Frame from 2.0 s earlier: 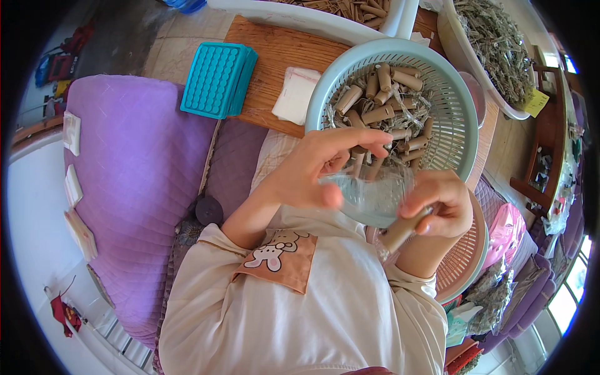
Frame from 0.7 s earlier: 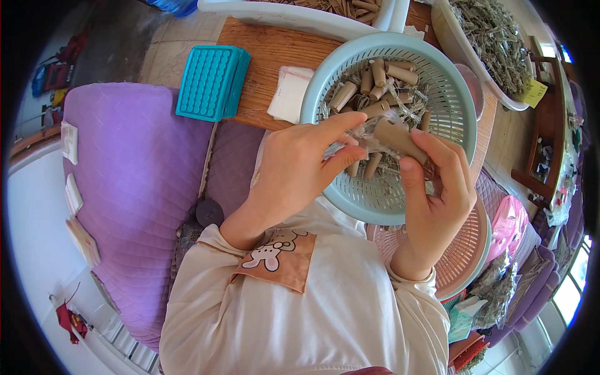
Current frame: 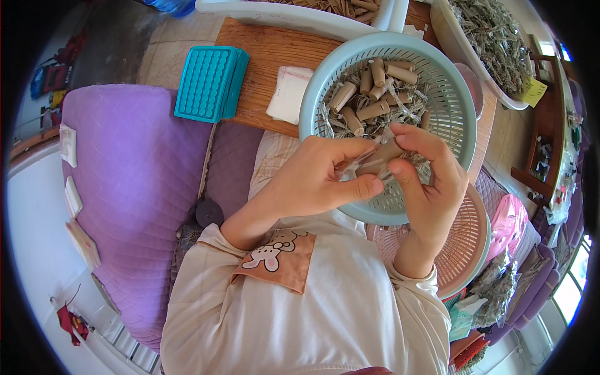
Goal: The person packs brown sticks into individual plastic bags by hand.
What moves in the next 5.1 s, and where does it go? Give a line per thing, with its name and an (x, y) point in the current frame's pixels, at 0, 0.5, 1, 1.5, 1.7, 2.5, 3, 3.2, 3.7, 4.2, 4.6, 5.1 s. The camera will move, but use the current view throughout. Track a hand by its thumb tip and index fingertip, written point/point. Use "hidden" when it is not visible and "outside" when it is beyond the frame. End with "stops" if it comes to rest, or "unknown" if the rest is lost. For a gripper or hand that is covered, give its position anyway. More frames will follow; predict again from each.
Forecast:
brown stick with string: (381, 157) (359, 172) (363, 179) (364, 170) (369, 160) (378, 159) (376, 165) (375, 162) (371, 156) (378, 183) (394, 206) hidden
small clear plastic bag: (367, 163) (376, 164) (373, 172) (369, 165) (380, 151) (385, 152) (376, 167) (375, 164) (372, 157) (381, 179) (399, 198) hidden
left hand: (378, 190)/(380, 158) (375, 153)/(383, 133) (382, 165)/(387, 144) (382, 146)/(390, 131) (385, 142)/(391, 116) (381, 149)/(380, 130) (368, 137)/(383, 120) (364, 135)/(370, 126) (303, 96)/(303, 88) (372, 152)/(362, 154) (371, 180)/(364, 165) unknown
right hand: (388, 162)/(400, 137) (384, 176)/(400, 138) (389, 165)/(393, 148) (376, 167)/(385, 143) (395, 148)/(394, 113) (391, 136)/(384, 119) (384, 141)/(383, 121) (377, 148)/(377, 131) (396, 149)/(385, 135) (414, 163)/(394, 147) (425, 164)/(413, 175) (464, 204)/(477, 208)

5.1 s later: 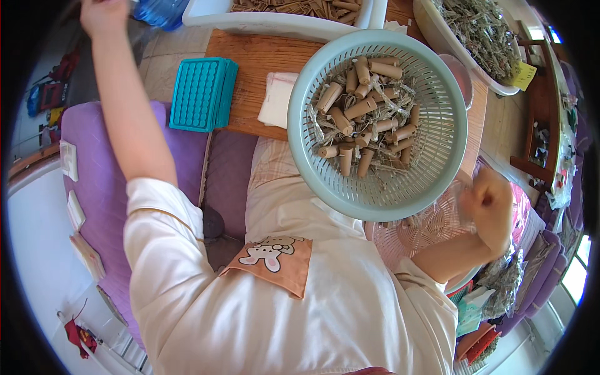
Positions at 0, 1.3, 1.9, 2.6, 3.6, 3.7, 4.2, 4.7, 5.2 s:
brown stick with string: hidden (403, 128) (405, 127) (387, 158) (374, 176) (378, 172) (401, 158) (381, 145) (439, 186)
right hand: (460, 194)/(473, 197) (402, 142)/(403, 149) (403, 147)/(414, 144) (391, 169)/(381, 134) (371, 190)/(354, 172) (380, 181)/(360, 163) (373, 156)/(399, 146) (379, 151)/(372, 130) (461, 173)/(431, 170)

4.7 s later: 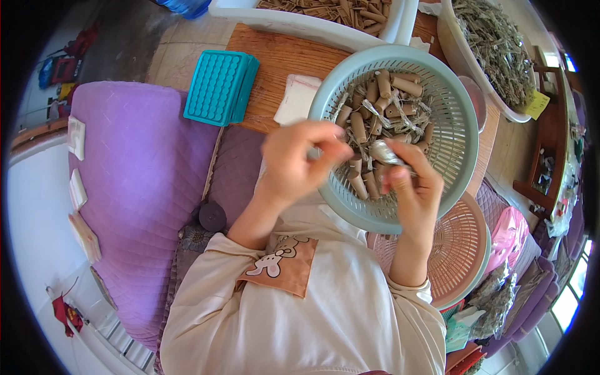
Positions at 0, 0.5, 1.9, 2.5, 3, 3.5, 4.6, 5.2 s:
brown stick with string: (394, 159) (446, 206) hidden hidden (413, 191) (421, 147) (379, 144) (378, 142)
small clear plastic bag: hidden (300, 100) (285, 91) (277, 77) (315, 102) (354, 148) (371, 133) (379, 132)
left hand: (333, 135)/(323, 129) (295, 100)/(282, 89) (282, 88)/(280, 83) (286, 95)/(269, 77) (316, 127)/(303, 98) (357, 162)/(355, 129) (367, 153)/(363, 120) (380, 155)/(367, 110)
right hand: (391, 165)/(386, 144) (469, 195)/(441, 189) unknown

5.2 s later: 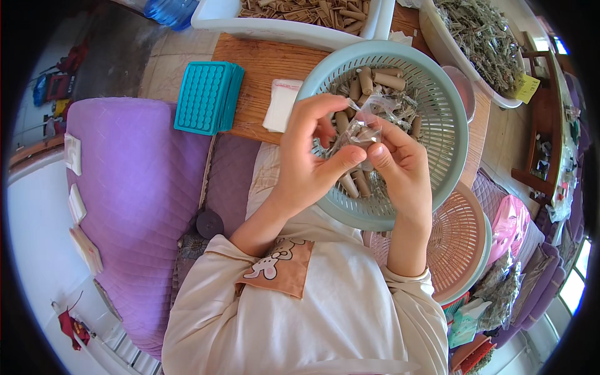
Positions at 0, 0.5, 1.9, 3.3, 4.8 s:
brown stick with string: (361, 139) (362, 144) (357, 144) (353, 159) (352, 153)
small clear plastic bag: (361, 129) (352, 139) (348, 139) (348, 154) (344, 150)
left hand: (363, 152)/(347, 108) (332, 151)/(332, 142) (338, 165)/(341, 154) (334, 152)/(339, 141) (342, 150)/(331, 138)
right hand: (367, 148)/(363, 114) (356, 159)/(363, 125) (353, 156)/(359, 116) (350, 161)/(344, 135) (356, 153)/(342, 130)

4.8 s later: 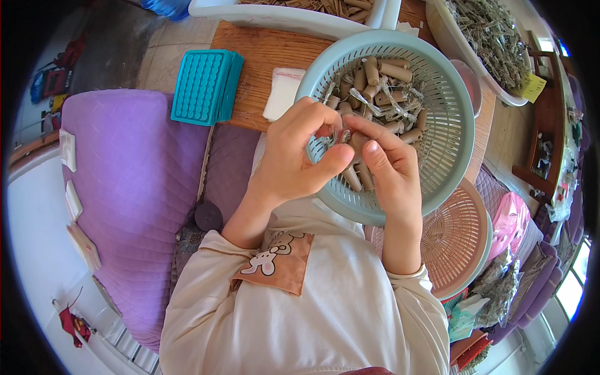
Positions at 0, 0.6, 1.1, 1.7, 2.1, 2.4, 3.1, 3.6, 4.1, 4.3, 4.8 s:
brown stick with string: (357, 146) (348, 157) (342, 165) (357, 178) (355, 192) (379, 180) hidden hidden hidden hidden hidden
small clear plastic bag: (349, 142) (348, 149) (347, 152) (358, 170) (358, 187) (378, 171) (414, 252) hidden hidden hidden hidden
brown stick with string: hidden hidden hidden hidden hidden hidden hidden hidden (406, 149) (405, 132) (361, 166)
left hand: (348, 142)/(336, 130) (337, 125)/(337, 122) (323, 124)/(327, 116) (343, 136)/(346, 128) (343, 151)/(358, 156) (346, 163)/(349, 175) (246, 89)/(259, 85) (249, 93)/(261, 89) (265, 100)/(286, 100) (313, 140)/(317, 109) (330, 147)/(326, 137)
right hand: (362, 145)/(347, 121) (371, 137)/(354, 118) (413, 140)/(381, 116) (402, 143)/(373, 132) (426, 177)/(403, 189) (406, 157)/(423, 172) (413, 235)/(411, 234) (413, 230)/(399, 213) (416, 151)/(415, 142) (409, 157)/(408, 143) (357, 176)/(358, 154)

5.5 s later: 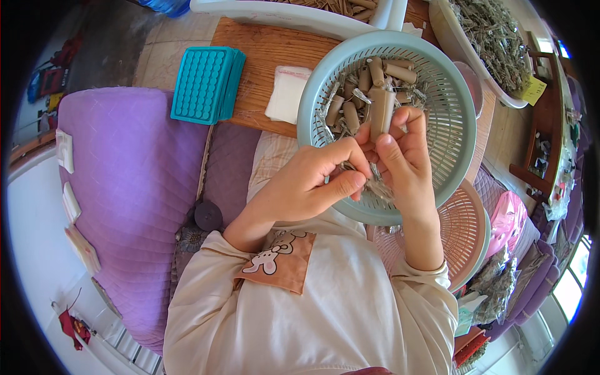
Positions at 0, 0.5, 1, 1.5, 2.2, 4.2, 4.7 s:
brown stick with string: (381, 114) (363, 130) (388, 113) (386, 105) (361, 105) (350, 144) (324, 170)
small clear plastic bag: hidden hidden (294, 91) (293, 92) (285, 107) (342, 151) (335, 162)
left hand: (365, 179)/(359, 175) (337, 133)/(325, 118) (294, 95)/(288, 85) (288, 92)/(279, 87) (283, 126)/(272, 100) (351, 160)/(357, 116) (350, 146)/(345, 93)
right hand: (388, 139)/(389, 108) (369, 145)/(359, 117) (398, 124)/(390, 101) (397, 118)/(394, 94) (367, 119)/(370, 91) (364, 150)/(367, 127) (346, 167)/(347, 140)

